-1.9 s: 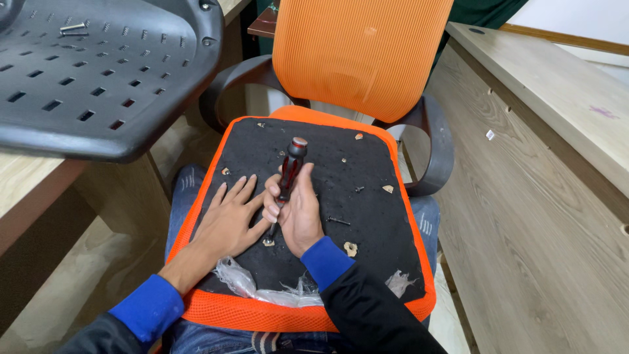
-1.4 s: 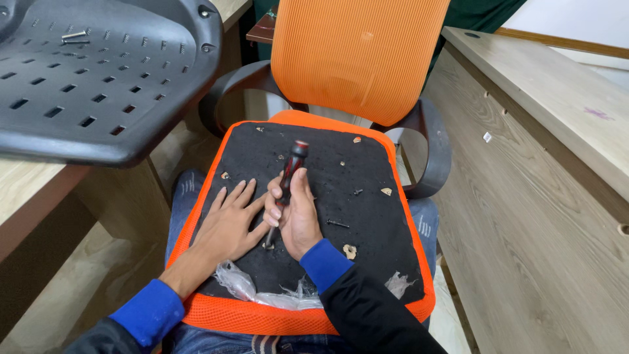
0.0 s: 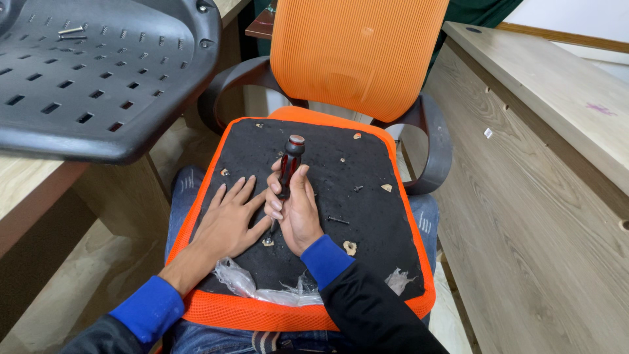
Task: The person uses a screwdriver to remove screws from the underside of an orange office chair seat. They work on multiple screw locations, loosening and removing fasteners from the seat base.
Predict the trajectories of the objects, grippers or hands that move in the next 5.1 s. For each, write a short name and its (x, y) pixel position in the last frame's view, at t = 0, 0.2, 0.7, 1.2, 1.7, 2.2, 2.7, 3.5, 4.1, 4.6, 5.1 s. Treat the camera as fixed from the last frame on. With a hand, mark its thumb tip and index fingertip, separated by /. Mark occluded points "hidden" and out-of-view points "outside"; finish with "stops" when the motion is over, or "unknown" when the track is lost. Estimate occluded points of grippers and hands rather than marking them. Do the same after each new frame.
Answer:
right hand: (307, 165)/(275, 168) (308, 166)/(275, 168) (298, 169)/(275, 173) (305, 168)/(275, 173) (310, 162)/(272, 174) (286, 151)/(268, 143) (308, 153)/(286, 152) (316, 159)/(289, 160) (329, 157)/(292, 160) (324, 155)/(287, 163) (327, 156)/(294, 163)

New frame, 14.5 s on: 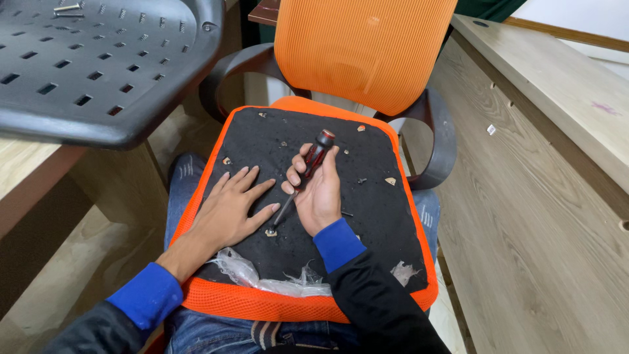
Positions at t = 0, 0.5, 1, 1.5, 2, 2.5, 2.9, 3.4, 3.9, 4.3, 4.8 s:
red and black screwdriver: (307, 171) (304, 169) (305, 169) (292, 176) (290, 175) (298, 178) (301, 174) stops
right hand: (339, 144)/(304, 152) (336, 147)/(306, 153) (334, 144)/(301, 148) (328, 150)/(282, 154) (315, 158)/(286, 159) (330, 146)/(286, 161) (338, 152)/(298, 155) (330, 147)/(297, 151) (338, 148)/(301, 153) (330, 150)/(298, 155) (330, 146)/(290, 158)

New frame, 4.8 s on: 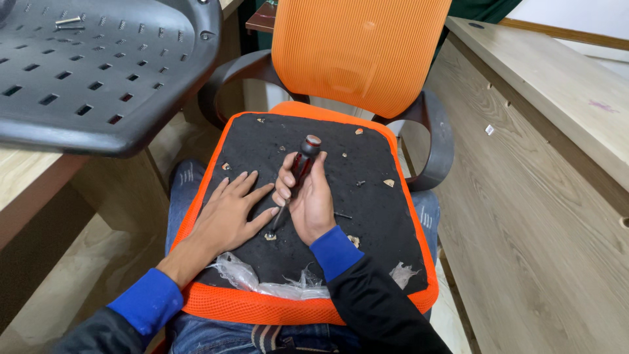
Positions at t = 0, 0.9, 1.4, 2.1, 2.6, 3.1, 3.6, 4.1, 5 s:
red and black screwdriver: (298, 176) (296, 174) (300, 177) (300, 175) (297, 173) (300, 176) (300, 175) (302, 175) (321, 176)
right hand: (327, 148)/(287, 161) (320, 156)/(297, 156) (329, 149)/(292, 161) (332, 151)/(294, 157) (325, 152)/(289, 157) (338, 154)/(297, 157) (331, 151)/(293, 158) (340, 156)/(304, 159) (335, 145)/(323, 148)

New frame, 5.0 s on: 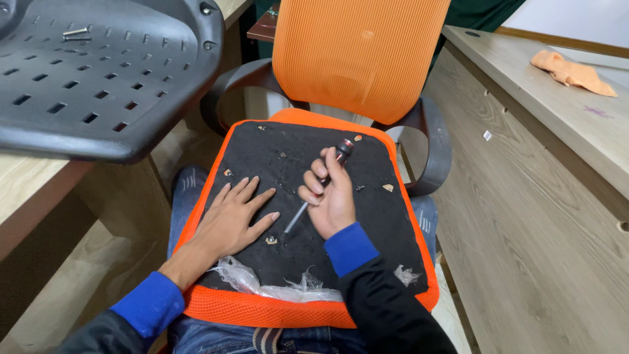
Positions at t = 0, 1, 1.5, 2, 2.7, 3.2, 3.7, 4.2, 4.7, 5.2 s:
red and black screwdriver: (322, 180) (380, 160) (382, 170) (384, 148) (365, 125) (363, 122) (352, 135) (353, 135) (354, 132) (357, 138)
orange seat cushion with black underside: (309, 213) (307, 216) (301, 228) stops
left hand: (274, 218)/(271, 190) (252, 184)/(228, 159) (230, 198)/(213, 173) (242, 197)/(223, 170) (266, 204)/(252, 176) (268, 207)/(257, 179) stops
right hand: (336, 150)/(324, 153) (370, 166)/(379, 170) (372, 177)/(377, 184) (374, 154)/(387, 141) (357, 131)/(379, 92) (355, 128)/(373, 89) (365, 100)/(357, 99) (374, 102)/(362, 106) (381, 101)/(357, 110) (345, 129)/(360, 116)

